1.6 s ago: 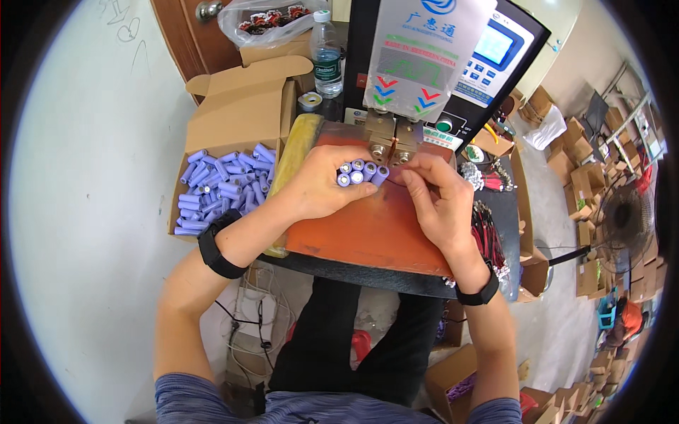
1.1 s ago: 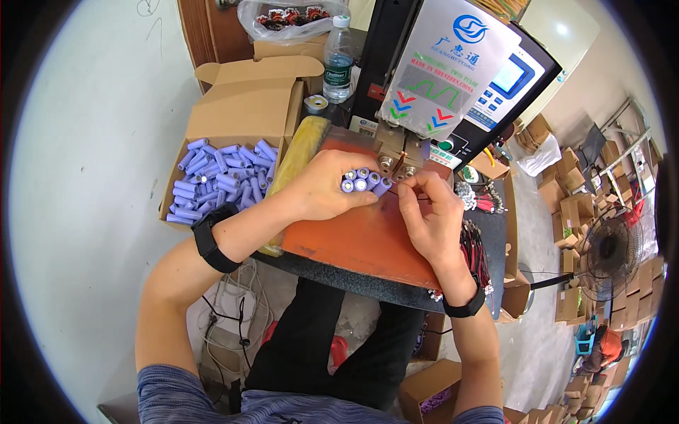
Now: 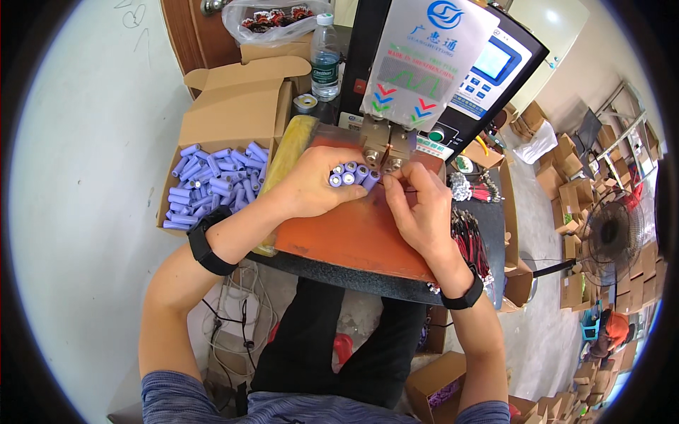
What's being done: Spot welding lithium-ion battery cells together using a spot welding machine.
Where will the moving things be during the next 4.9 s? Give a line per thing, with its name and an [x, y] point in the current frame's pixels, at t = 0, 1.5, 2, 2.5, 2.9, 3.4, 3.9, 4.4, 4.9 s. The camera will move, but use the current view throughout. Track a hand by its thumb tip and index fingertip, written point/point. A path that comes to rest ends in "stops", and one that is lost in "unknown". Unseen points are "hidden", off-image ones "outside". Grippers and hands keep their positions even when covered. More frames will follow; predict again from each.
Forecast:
bunch of purple battery cells: [348, 175] [332, 188] [340, 182] [330, 181] [328, 181] [331, 179] [332, 180] [338, 176] [340, 175]
purple battery cell: [370, 180] [357, 192] [364, 189] [354, 186] [352, 187] [354, 185] [356, 186] [362, 180] [364, 180]
black smartphone: hidden [486, 135] [513, 114] [478, 144] [469, 145] [470, 135] [476, 151] stops
red and black wire lead with white connector: [410, 191] [421, 189] [421, 189] [421, 189] [421, 189] [421, 189] [421, 189] [412, 166] [400, 167]
left hand: [363, 196]/[371, 173] [350, 202]/[353, 187] [352, 197]/[353, 185] [347, 195]/[350, 186] [347, 196]/[350, 185] [349, 195]/[351, 185] [347, 199]/[349, 185] [356, 195]/[364, 174] [357, 190]/[366, 166]
right hand: [388, 180]/[398, 182] [492, 128]/[497, 145] [514, 120]/[520, 128] [483, 165]/[481, 171] [466, 162]/[484, 162] [453, 146]/[492, 138] [441, 222]/[449, 204] [377, 210]/[381, 195] [383, 201]/[385, 194]

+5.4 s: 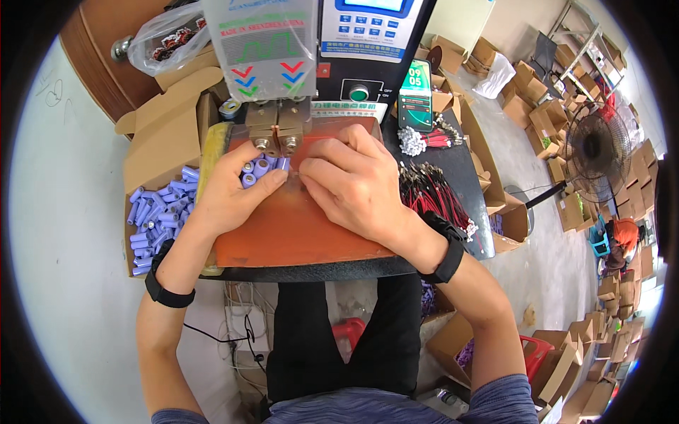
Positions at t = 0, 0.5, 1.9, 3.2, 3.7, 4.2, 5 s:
bunch of purple battery cells: [259, 169] [251, 176] [267, 173] [280, 171] [279, 170] [277, 170] [252, 169]
purple battery cell: [283, 165] [277, 168] [293, 167] [297, 164] [295, 163] [294, 162] [458, 226]
red and black wire lead with white connector: hidden hidden [333, 152] [334, 152] [334, 152] [330, 153] [494, 214]
left hand: [282, 181]/[286, 154] [281, 182]/[278, 172] [293, 182]/[297, 166] [303, 180]/[305, 155] unknown
right hand: [315, 175]/[319, 171] [310, 181]/[312, 176] [310, 159]/[312, 156] [312, 158]/[318, 157] [310, 160]/[317, 157] [308, 161]/[313, 158] [472, 215]/[472, 212]

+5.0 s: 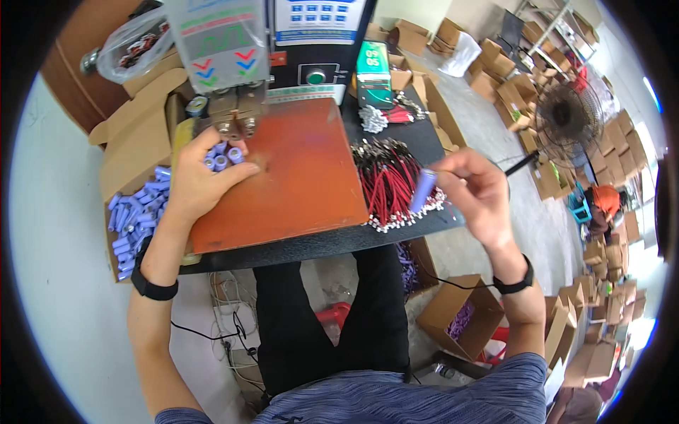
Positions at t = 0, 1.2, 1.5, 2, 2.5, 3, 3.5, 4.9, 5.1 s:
bunch of purple battery cells: [222, 157] [226, 158] [233, 158] [238, 159] [238, 160] [238, 159] [238, 158] [235, 156] [240, 161]
red and black wire lead with white connector: hidden [456, 174] [441, 150] [309, 125] [318, 129] [310, 139] [308, 141] [287, 132] [304, 141]
left hand: [254, 169]/[239, 153] [259, 168]/[255, 148] [261, 167]/[258, 148] [266, 170]/[262, 150] [264, 166]/[263, 147] [263, 166]/[259, 149] [261, 164]/[259, 148] [266, 157]/[259, 140] [269, 163]/[260, 146]
right hand: [436, 179]/[435, 177] [478, 177]/[469, 172] [444, 149]/[444, 153] [310, 120]/[305, 126] [293, 128]/[297, 131] [281, 137]/[283, 139] [279, 141]/[280, 141] [288, 127]/[287, 121] [281, 143]/[282, 139]

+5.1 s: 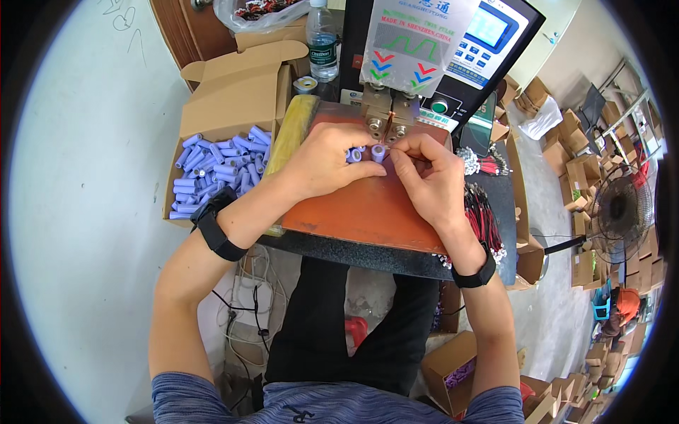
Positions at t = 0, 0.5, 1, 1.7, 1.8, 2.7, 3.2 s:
bunch of purple battery cells: [354, 155] [356, 156] [357, 154] [356, 152] [348, 147] [338, 137] [347, 141]
purple battery cell: [378, 154] [378, 151] [378, 150] [384, 154] [411, 168] hidden hidden
red and black wire lead with white connector: [419, 160] [420, 156] [414, 155] [424, 159] [458, 180] hidden hidden
left hand: [384, 169]/[378, 149] [378, 166]/[379, 146] [379, 165]/[376, 149] [376, 168]/[377, 150] [368, 164]/[369, 148] [364, 144]/[365, 133] [366, 154]/[374, 141]
right hand: [398, 154]/[399, 151] [400, 151]/[403, 149] [393, 149]/[400, 149] [407, 154]/[409, 152] [436, 171]/[436, 168] [500, 230]/[505, 233] [505, 242]/[504, 223]

